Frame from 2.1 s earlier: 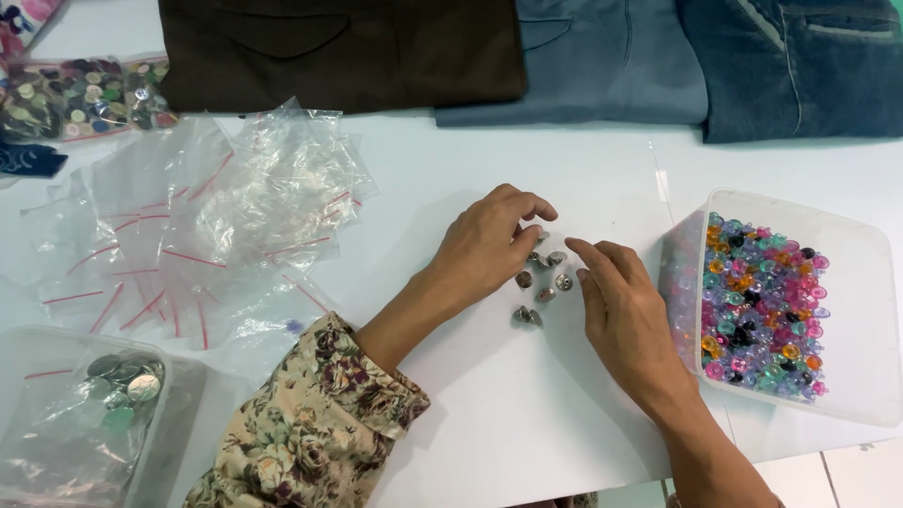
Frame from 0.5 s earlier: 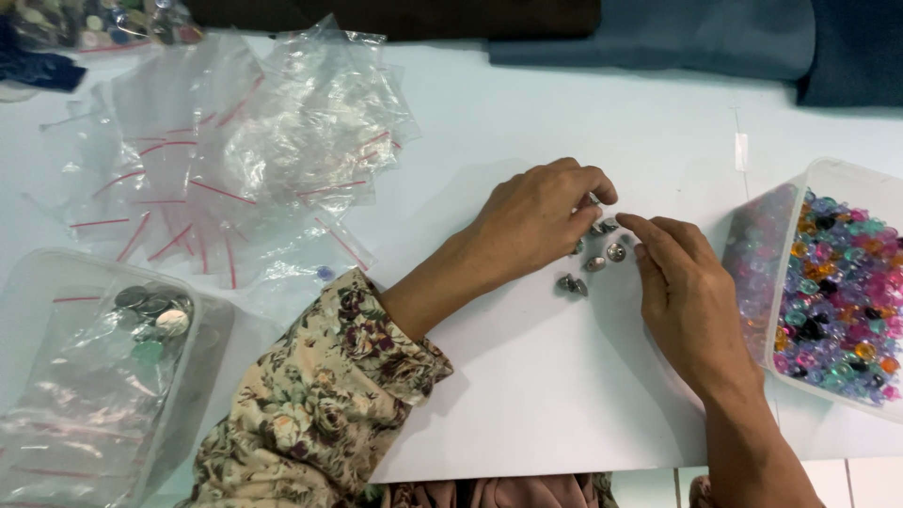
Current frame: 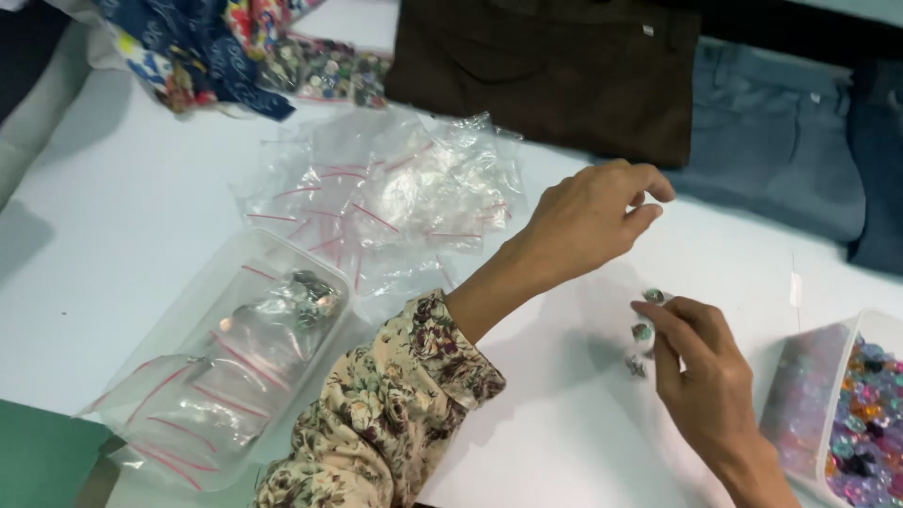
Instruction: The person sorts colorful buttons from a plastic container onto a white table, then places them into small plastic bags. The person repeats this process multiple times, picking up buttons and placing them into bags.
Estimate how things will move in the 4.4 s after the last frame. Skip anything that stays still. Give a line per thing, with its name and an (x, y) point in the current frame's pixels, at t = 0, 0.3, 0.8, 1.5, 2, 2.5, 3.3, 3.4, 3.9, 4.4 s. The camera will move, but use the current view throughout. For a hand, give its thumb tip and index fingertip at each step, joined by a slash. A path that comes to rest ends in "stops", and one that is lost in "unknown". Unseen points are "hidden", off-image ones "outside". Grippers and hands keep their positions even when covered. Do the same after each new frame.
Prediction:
small clear zip bag with red seal: hidden hidden (538, 165) (725, 224) (739, 274) (682, 264) (691, 294) (686, 298) (663, 255) (660, 264)
left hand: (649, 206)/(666, 201) (550, 108)/(555, 90) (532, 97)/(530, 80) (691, 245)/(682, 246) (708, 250)/(678, 305) (674, 257)/(661, 251) (691, 342)/(701, 257) (695, 349)/(702, 276) (674, 293)/(676, 234) (676, 306)/(668, 246)
right hand: (668, 331)/(639, 307) (537, 203)/(536, 187) (539, 144)/(547, 131) (731, 282)/(725, 280) (747, 309)/(745, 305) (760, 300)/(777, 285) (701, 320)/(696, 321) (696, 326)/(687, 327) (701, 286)/(708, 268) (655, 298)/(652, 289)

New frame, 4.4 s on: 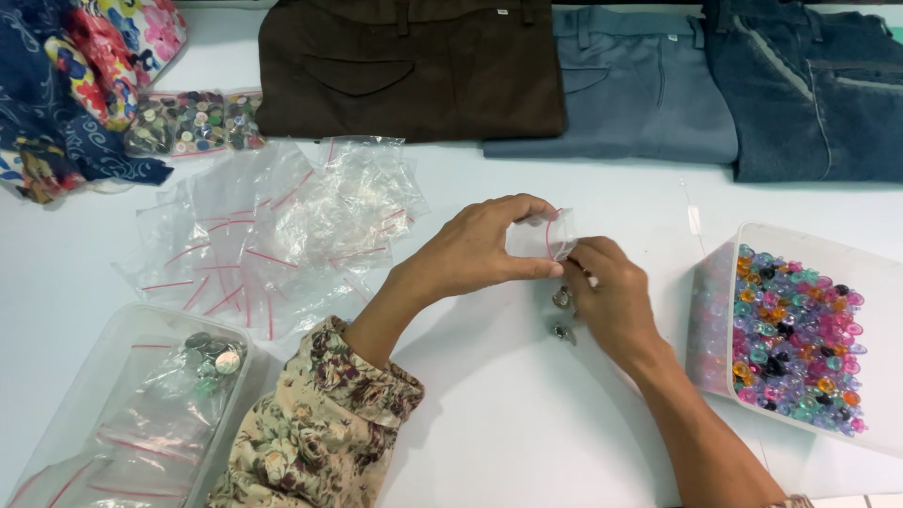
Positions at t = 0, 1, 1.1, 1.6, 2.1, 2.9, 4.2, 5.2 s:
small clear zip bag with red seal: (543, 237) (549, 250) (547, 233) (536, 217) (544, 250) (529, 228) (531, 246) (515, 226)
silver metal button: (571, 283) (571, 283) (571, 283) (577, 267) (584, 247) hidden hidden hidden
left hand: (562, 274)/(551, 217) (558, 287)/(554, 228) (558, 269)/(563, 216) (542, 231)/(558, 190) (556, 283)/(553, 226) (547, 265)/(543, 205) (544, 284)/(539, 224) (532, 266)/(527, 202)
right hand: (568, 266)/(563, 258) (608, 244)/(606, 225) (587, 262)/(586, 243) (569, 284)/(565, 270) (590, 255)/(586, 237) (569, 307)/(577, 281) (574, 282)/(568, 270) (565, 296)/(568, 259)

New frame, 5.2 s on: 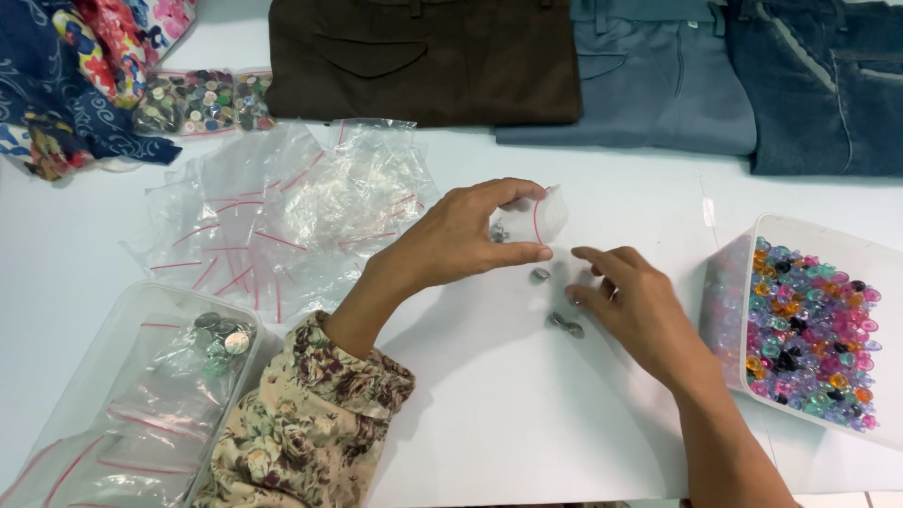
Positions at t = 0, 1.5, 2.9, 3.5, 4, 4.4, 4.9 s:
small clear zip bag with red seal: (529, 220) (547, 254) (557, 271) (551, 250) (576, 253) (590, 246) (589, 251)
silver metal button: (566, 325) (566, 325) (596, 260) hidden hidden hidden hidden
left hand: (546, 261)/(541, 195) (560, 294)/(556, 233) (569, 309)/(576, 252) (541, 226)/(592, 218) (544, 204)/(572, 194) (567, 241)/(567, 211) (562, 255)/(562, 228)
right hand: (576, 292)/(580, 255) (598, 265)/(596, 244) (610, 285)/(610, 256) (606, 266)/(611, 233) (587, 262)/(597, 254) (595, 252)/(602, 247) (587, 254)/(591, 250)

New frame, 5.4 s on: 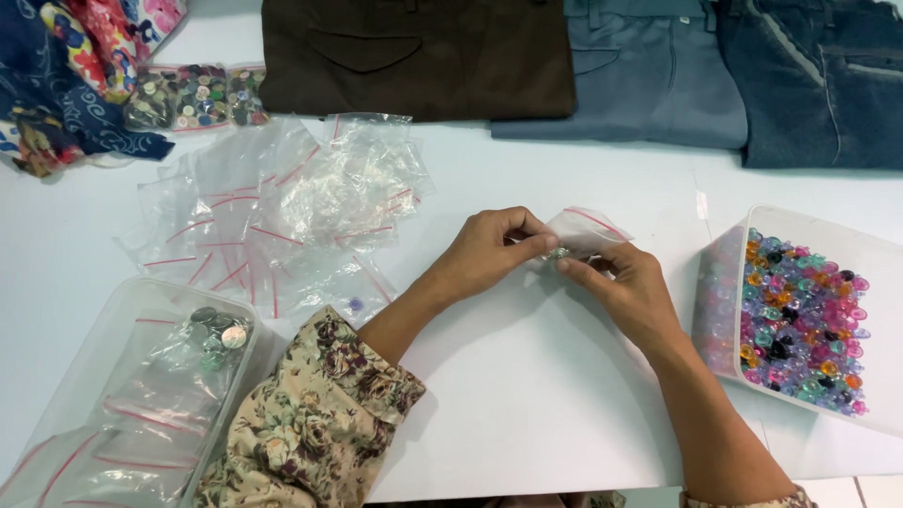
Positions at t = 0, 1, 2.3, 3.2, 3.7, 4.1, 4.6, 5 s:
small clear zip bag with red seal: (581, 237) (574, 220) (590, 251) (582, 249) (571, 254) (560, 264) (376, 309) (98, 355)
left hand: (553, 244)/(549, 242) (562, 241)/(559, 226) (569, 261)/(566, 255) (567, 259)/(562, 258) (570, 248)/(568, 249) (531, 273)/(541, 262) (37, 452)/(4, 400) (75, 472)/(71, 465)
right hand: (559, 268)/(566, 259) (574, 249)/(574, 253) (590, 241)/(589, 251) (593, 241)/(592, 239) (594, 248)/(588, 241) (570, 250)/(565, 265) (348, 335)/(340, 324) outside

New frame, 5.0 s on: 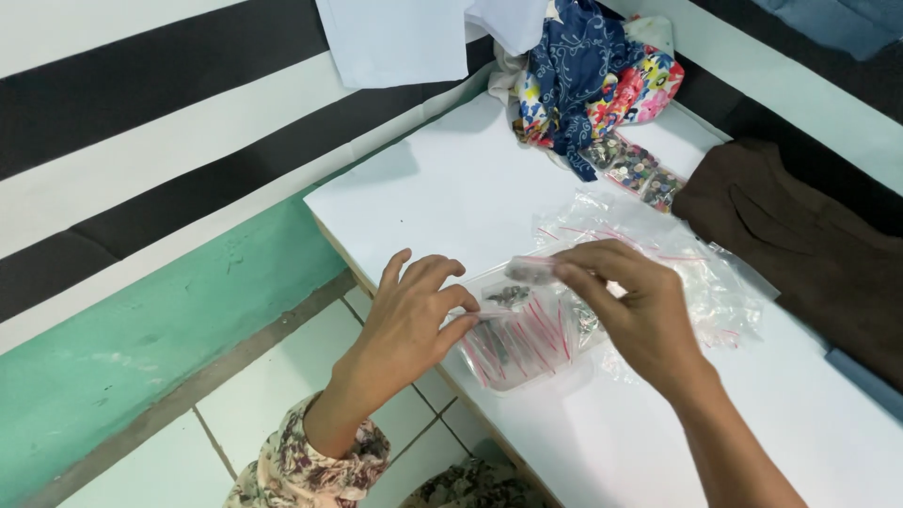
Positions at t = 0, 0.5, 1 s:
small clear zip bag with red seal: (536, 272) (497, 296) (497, 296)
left hand: (475, 319)/(470, 312) (474, 318)/(480, 299) outside
right hand: (559, 267)/(551, 259) (539, 301)/(520, 258) outside

